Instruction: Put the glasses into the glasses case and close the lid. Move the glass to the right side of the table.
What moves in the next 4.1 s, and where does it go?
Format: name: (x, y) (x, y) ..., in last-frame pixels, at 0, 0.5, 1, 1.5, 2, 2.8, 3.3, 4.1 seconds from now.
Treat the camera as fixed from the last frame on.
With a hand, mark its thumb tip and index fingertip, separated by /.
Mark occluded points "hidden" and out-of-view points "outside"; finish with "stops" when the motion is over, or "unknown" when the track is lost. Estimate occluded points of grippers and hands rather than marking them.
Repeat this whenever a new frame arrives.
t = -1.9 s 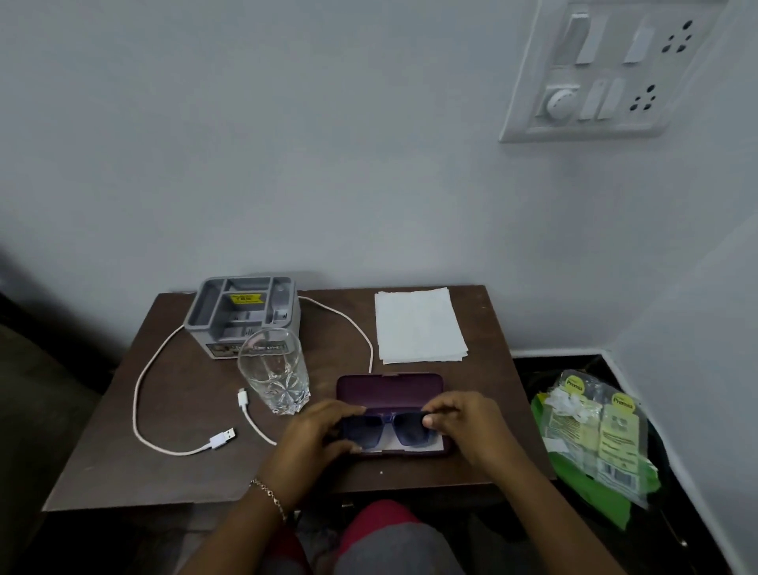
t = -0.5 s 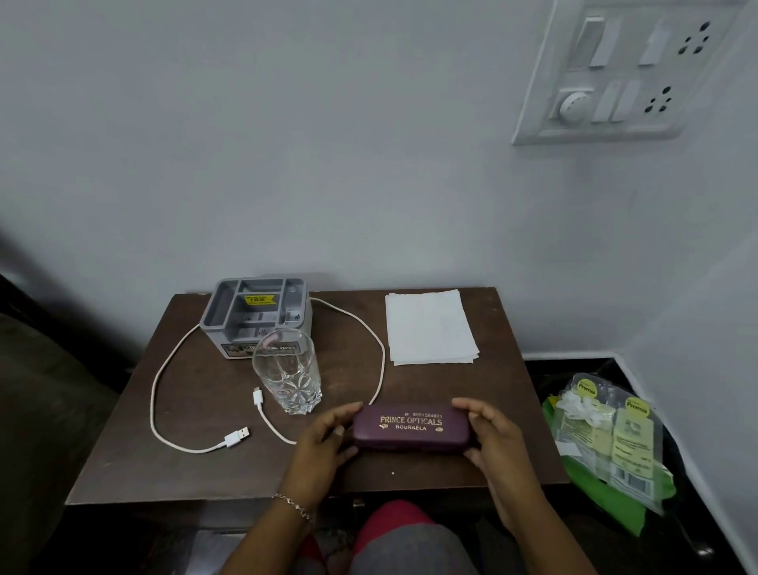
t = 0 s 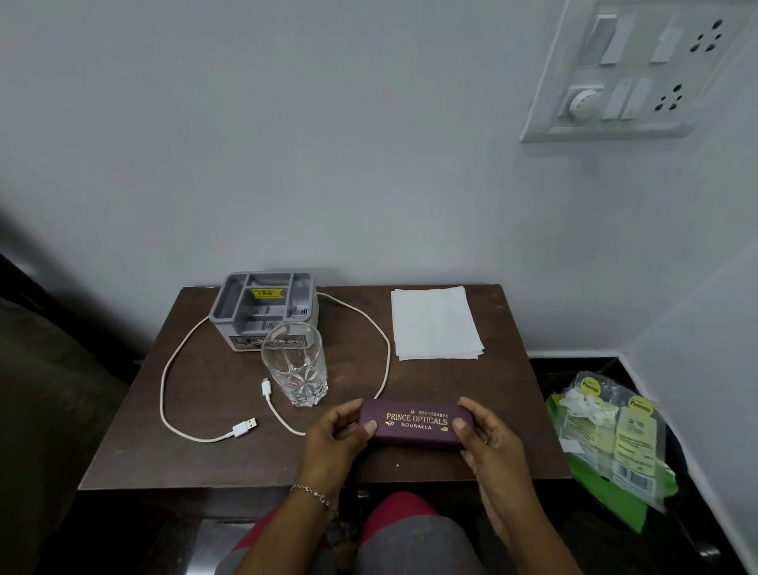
maroon glasses case: (416, 423) (413, 432) (228, 422) (193, 389) (201, 375) stops
clear drinking glass: (296, 364) (296, 364) (296, 364) (296, 364) (296, 364) (298, 361) (440, 357) (450, 363)
left hand: (373, 431)/(368, 407) (366, 435)/(363, 410) (175, 415)/(177, 393) (165, 392)/(143, 375) (171, 384)/(151, 371) (318, 401)/(295, 351) (456, 398)/(431, 342) (479, 399)/(449, 351)
right hand: (451, 422)/(458, 398) (445, 442)/(455, 414) (238, 454)/(258, 387) (227, 409)/(231, 361) (246, 380)/(238, 335) (307, 406)/(305, 346) (445, 409)/(450, 349) (457, 408)/(461, 356)

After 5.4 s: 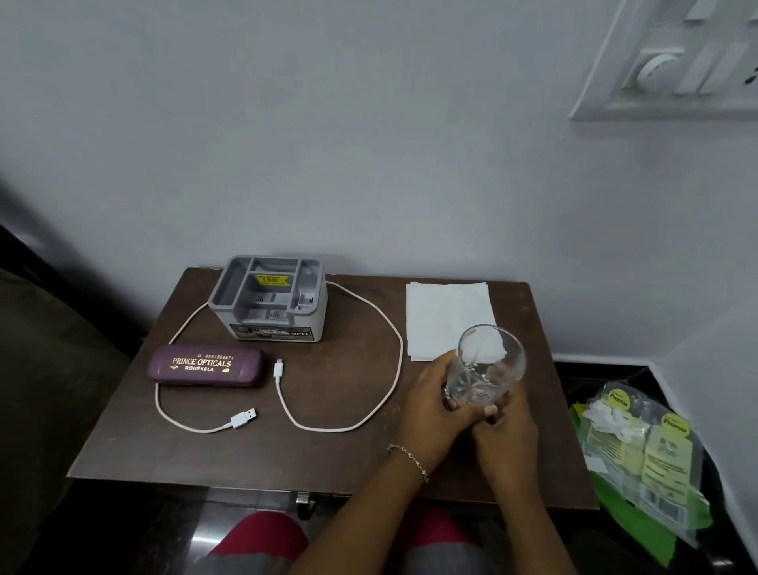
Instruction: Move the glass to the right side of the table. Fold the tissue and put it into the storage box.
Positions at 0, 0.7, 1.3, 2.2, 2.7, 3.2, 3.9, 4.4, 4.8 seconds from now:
clear drinking glass: (484, 368) (505, 367) stops
white tissue: hidden hidden hidden hidden hidden (361, 405) (354, 391) (343, 388) (335, 358)
stack of white tissues: (450, 318) (450, 318) (452, 315) (362, 410) (367, 410) (353, 410) stops
left hand: (495, 410)/(471, 358) (432, 405)/(424, 360) (356, 379)/(361, 364) (328, 391)/(332, 381) (328, 392)/(330, 381) (364, 396)/(323, 324) (323, 364)/(328, 360) (332, 376)/(326, 337) (340, 376)/(327, 329)
right hand: (473, 411)/(490, 367) (458, 449)/(525, 418) (422, 337)/(418, 323) (398, 374)/(403, 357) (406, 350)/(399, 349) (399, 372)/(389, 379) (392, 377)/(400, 357) (364, 394)/(353, 366) (348, 377)/(336, 364)

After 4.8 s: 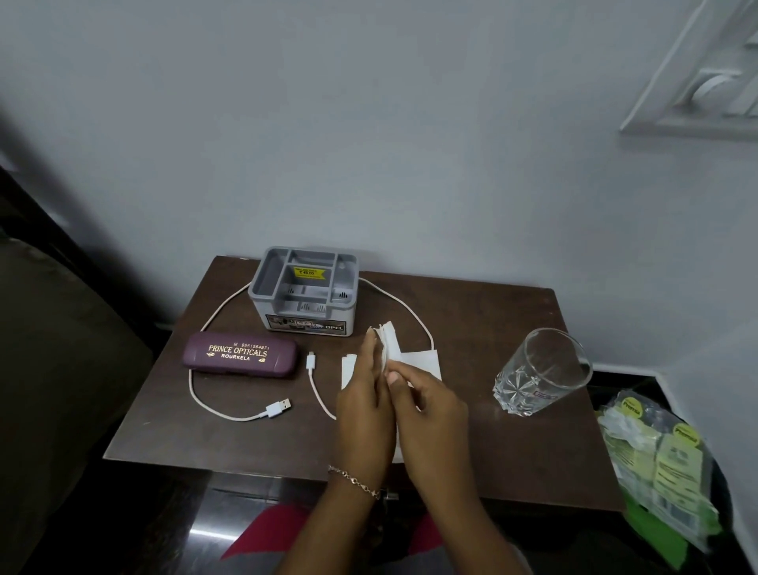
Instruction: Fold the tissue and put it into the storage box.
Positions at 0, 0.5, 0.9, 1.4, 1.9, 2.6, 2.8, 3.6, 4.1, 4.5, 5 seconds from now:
white tissue: (386, 353) (395, 348) (401, 379) (374, 400) (319, 200) (305, 227) (306, 234) (310, 239) stops
left hand: (385, 371)/(372, 324) (400, 370)/(351, 323) (412, 373)/(380, 314) (380, 368)/(384, 363) (312, 180)/(317, 172) (297, 204)/(299, 187) (298, 215)/(299, 201) (296, 254)/(292, 235) (421, 423)/(417, 411) (412, 425)/(412, 416) (377, 395)/(328, 323)
right hand: (396, 373)/(382, 359) (382, 361)/(379, 363) (409, 365)/(397, 365) (370, 394)/(380, 383) (316, 245)/(329, 234) (310, 249)/(318, 251) (312, 252)/(318, 254) (402, 279)/(398, 275) (448, 356)/(444, 351) (439, 353)/(433, 351) (440, 361)/(427, 364)

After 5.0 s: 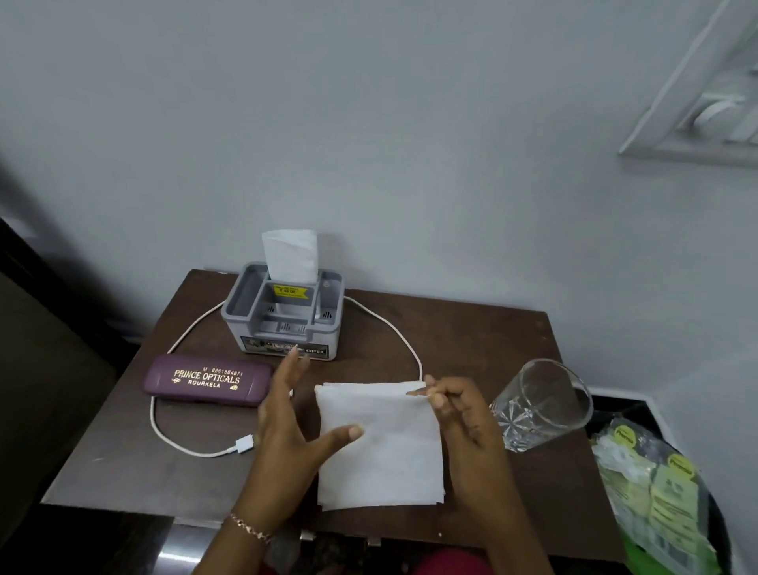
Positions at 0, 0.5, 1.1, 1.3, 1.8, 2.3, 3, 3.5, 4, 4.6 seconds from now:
white tissue: (380, 442) (381, 420) (365, 402) (362, 385) (384, 375) (360, 441) (287, 247) (286, 264) (282, 272) (284, 279)
left hand: (359, 429)/(308, 349) (345, 400)/(352, 392) (356, 402)/(341, 357) (353, 402)/(334, 352) (395, 430)/(360, 355) (362, 402)/(370, 402) (281, 230)/(280, 229) (288, 246)/(285, 244) (270, 266)/(266, 261) (267, 267)/(258, 266)
right hand: (429, 395)/(416, 397) (416, 415)/(422, 394) (366, 401)/(350, 403) (361, 400)/(344, 407) (371, 384)/(373, 391) (364, 411)/(377, 413) (284, 279)/(299, 268) (294, 290)/(304, 280) (292, 285)/(308, 283) (290, 287)/(301, 276)

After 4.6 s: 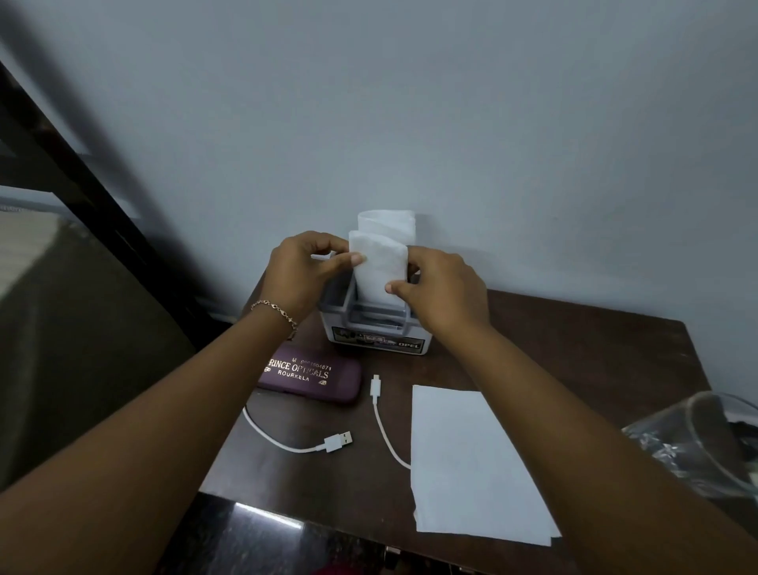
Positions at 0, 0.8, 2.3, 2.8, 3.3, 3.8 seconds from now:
stack of white tissues: (474, 464) (486, 469) (514, 501) (480, 490) (477, 486) (468, 477)
left hand: (362, 255)/(355, 255) (433, 439)/(414, 411) (433, 480)/(441, 466) (417, 476)/(413, 462) (418, 469)/(428, 463) (418, 467)/(426, 445)
right hand: (385, 278)/(396, 267) (522, 471)/(522, 459) (550, 466)/(535, 461) (560, 497)/(539, 491) (549, 501)/(529, 490) (527, 488)/(515, 490)

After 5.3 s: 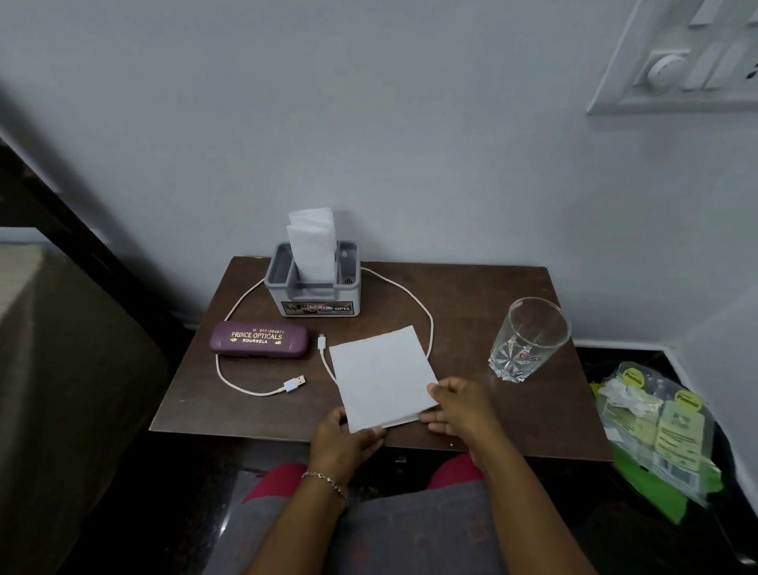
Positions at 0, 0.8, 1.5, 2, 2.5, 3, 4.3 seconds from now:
stack of white tissues: (383, 379) (389, 374) (382, 378) (379, 374) (392, 375) (382, 411) (310, 240)
left hand: (384, 431)/(368, 411) (364, 380)/(361, 405) (354, 392)/(354, 396) (358, 385)/(358, 351) (379, 387)/(393, 369) (367, 380)/(372, 377) (295, 213)/(295, 203)
right hand: (429, 384)/(425, 393) (420, 395)/(446, 388) (416, 397)/(426, 368) (396, 393)/(385, 372) (400, 374)/(392, 379) (397, 392)/(390, 401) (308, 276)/(327, 271)

